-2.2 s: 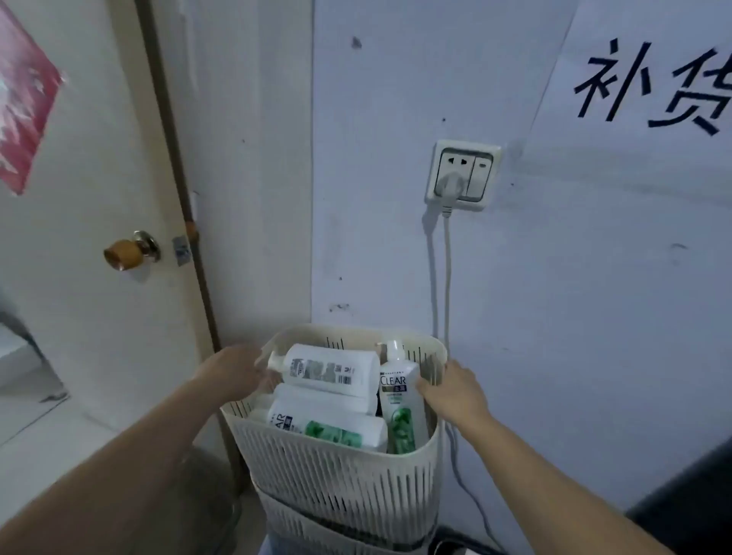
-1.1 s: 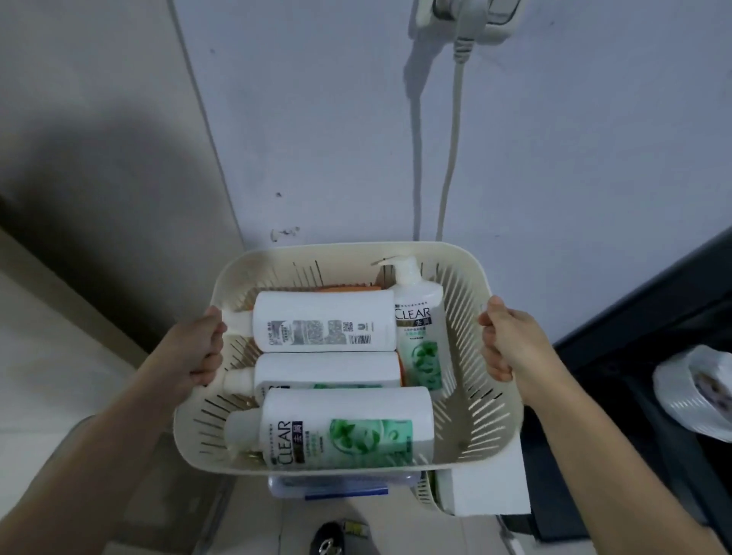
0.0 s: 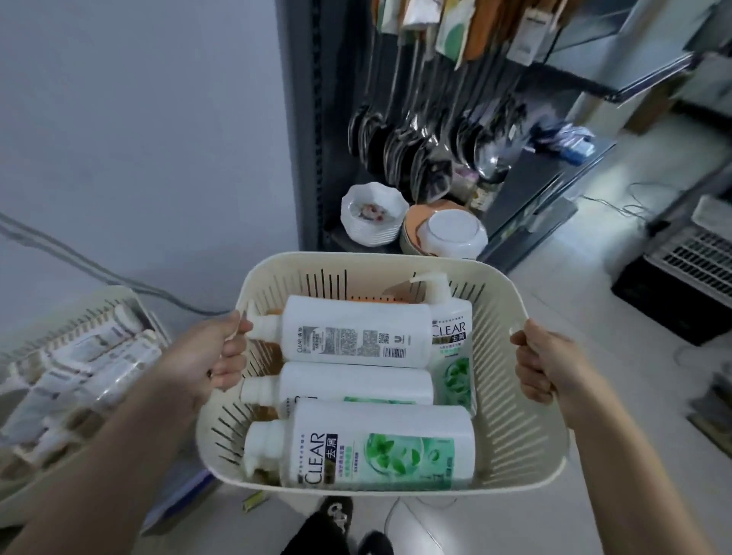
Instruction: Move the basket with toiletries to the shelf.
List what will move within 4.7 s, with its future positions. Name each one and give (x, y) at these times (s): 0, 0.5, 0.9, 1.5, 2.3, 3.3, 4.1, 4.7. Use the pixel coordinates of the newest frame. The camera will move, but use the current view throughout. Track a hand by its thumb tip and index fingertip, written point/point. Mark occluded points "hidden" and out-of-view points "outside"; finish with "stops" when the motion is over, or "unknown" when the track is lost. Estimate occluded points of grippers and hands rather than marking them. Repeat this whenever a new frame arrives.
cream basket of CLEAR shampoo bottles: (381, 375) (521, 361) (630, 340) (717, 278) outside outside outside outside
left hand: (238, 312)/(247, 328) (430, 257)/(433, 272) (546, 246)/(551, 258) (648, 208)/(653, 217) outside outside outside outside
right hand: (525, 319)/(514, 341) (691, 377)/(672, 389) outside outside outside outside outside outside

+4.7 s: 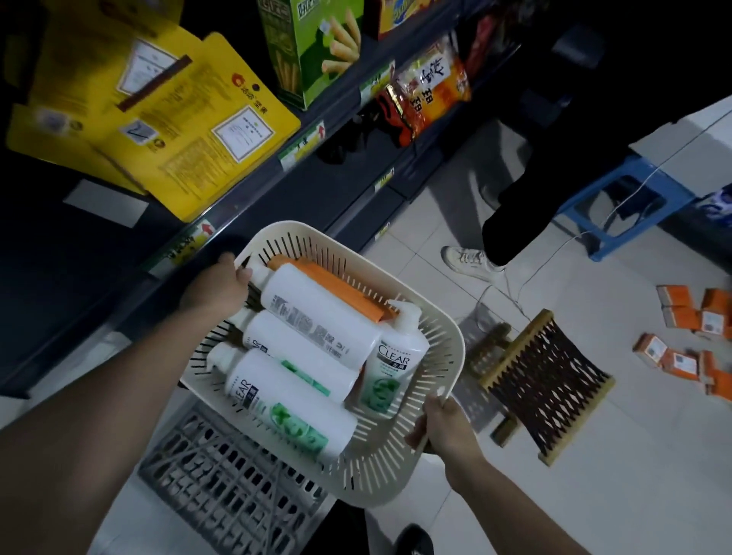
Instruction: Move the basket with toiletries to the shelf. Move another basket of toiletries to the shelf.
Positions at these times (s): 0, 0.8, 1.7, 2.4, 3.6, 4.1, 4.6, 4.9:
cream basket of CLEAR shampoo bottles: (326, 360) (350, 385) (350, 385) hidden hidden hidden hidden hidden
left hand: (246, 266)/(234, 272) (265, 505)/(239, 494) unknown
right hand: (432, 391)/(421, 415) (450, 532)/(452, 495) outside unknown

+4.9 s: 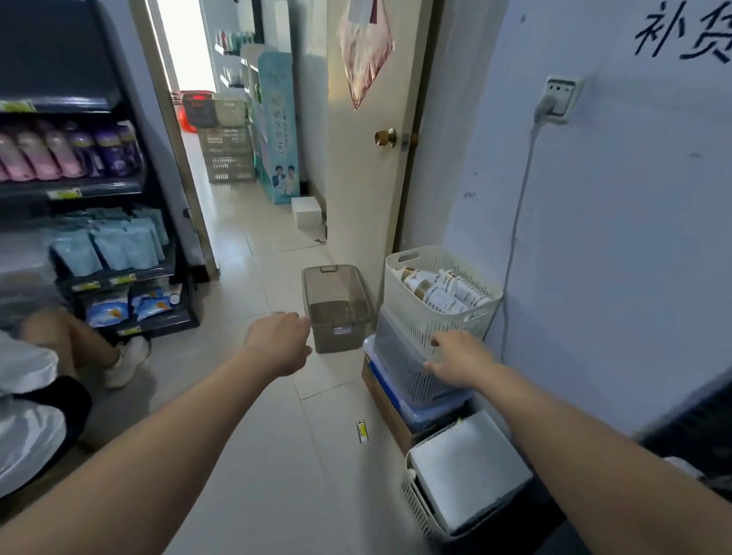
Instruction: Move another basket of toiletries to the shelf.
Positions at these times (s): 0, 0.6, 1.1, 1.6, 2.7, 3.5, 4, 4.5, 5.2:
cream basket of white and gold bottles: (440, 301) (440, 301) (440, 301) (432, 296) (427, 302) (425, 383) (409, 456) outside hidden
left hand: (309, 341)/(298, 328) (357, 266)/(353, 261) (408, 244)/(407, 241) (416, 256)/(416, 249) (429, 246)/(424, 255) (463, 308)/(451, 315) (512, 389)/(493, 393) outside unknown
right hand: (422, 362)/(433, 346) (440, 293)/(450, 286) (469, 284)/(477, 285) (479, 294)/(491, 299) (488, 322)/(469, 320) (470, 451)/(445, 439) outside/(353, 531) outside unknown

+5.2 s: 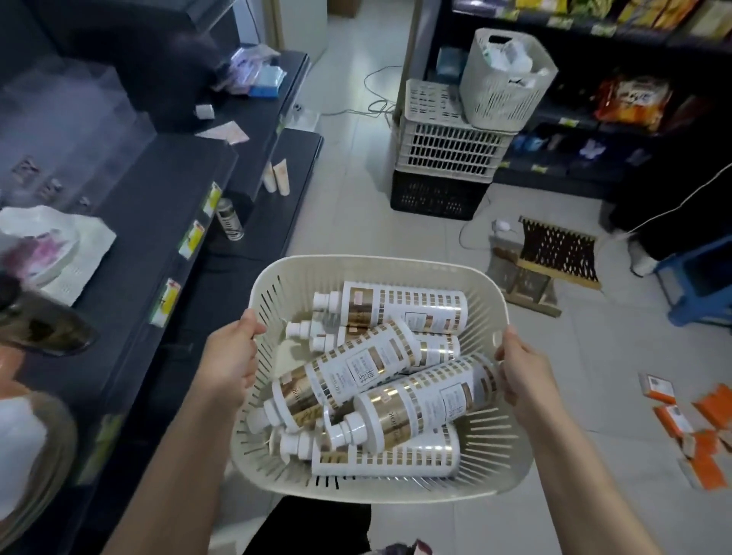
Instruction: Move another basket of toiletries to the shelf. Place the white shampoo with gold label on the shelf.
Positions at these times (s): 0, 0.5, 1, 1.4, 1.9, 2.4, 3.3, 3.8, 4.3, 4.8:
cream basket of white and gold bottles: (381, 380) (393, 192) (409, 94) (411, 47) (428, 24) (434, 20) (441, 31) (445, 21) stops
white pump bottle with gold label: (343, 372) (343, 372) (343, 372) (343, 372) (343, 372) (343, 372) (343, 372) (343, 372) (438, 48) (438, 56)
left hand: (249, 311)/(266, 330) (300, 161)/(311, 177) (336, 79)/(344, 94) (357, 35)/(362, 46) (393, 13)/(393, 22) (430, 14)/(426, 22) (449, 26)/(444, 34) (446, 22)/(451, 18) (438, 33)/(423, 35) (439, 39)/(429, 47)
right hand: (512, 326)/(492, 354) (484, 179)/(470, 197) (475, 89)/(465, 106) (474, 61)/(462, 73) (485, 48)/(470, 57) (472, 57)/(456, 55) (464, 68)/(448, 68) (464, 51)/(462, 62) (458, 53)/(470, 51) (455, 64)/(469, 56)

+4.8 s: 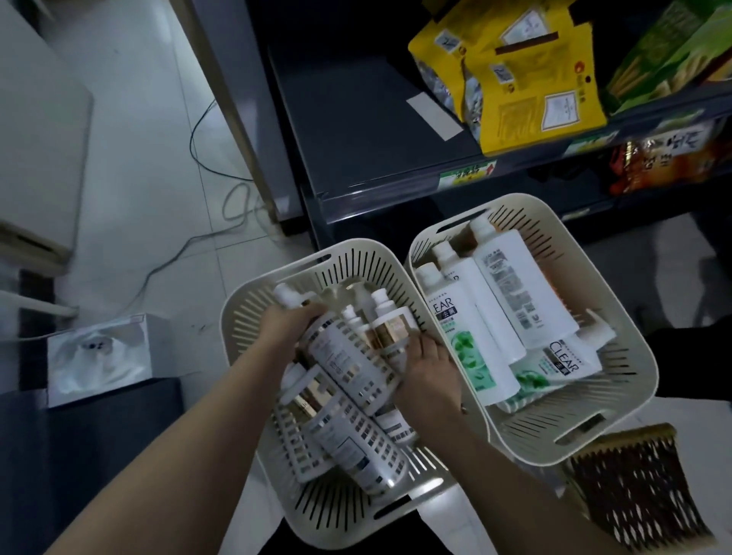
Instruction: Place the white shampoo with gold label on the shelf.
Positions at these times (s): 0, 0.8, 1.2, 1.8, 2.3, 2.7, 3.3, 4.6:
white pump bottle with gold label: (343, 355) (181, 324) (93, 457) hidden hidden hidden hidden hidden
white pump bottle with gold label: (345, 435) (354, 429) (351, 410) (103, 523) hidden hidden hidden hidden
left hand: (325, 304)/(307, 314) (240, 299)/(199, 244) (170, 361)/(113, 324) unknown
right hand: (396, 375)/(418, 325) (313, 423)/(336, 408) (319, 410)/(353, 386) (76, 554)/(85, 443) unknown

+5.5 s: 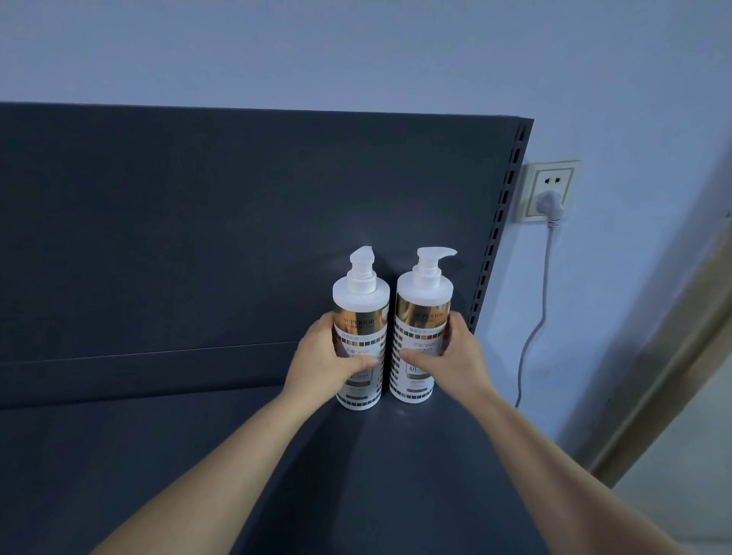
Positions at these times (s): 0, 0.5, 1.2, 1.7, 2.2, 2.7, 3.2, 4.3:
white pump bottle with gold label: (359, 341) (356, 342) (319, 367) hidden hidden hidden hidden hidden
white pump bottle with gold label: (419, 334) (413, 341) (373, 371) hidden hidden hidden hidden hidden
left hand: (377, 358)/(357, 321) (369, 387)/(344, 343) outside unknown
right hand: (402, 356)/(427, 324) (414, 377)/(456, 332) outside unknown

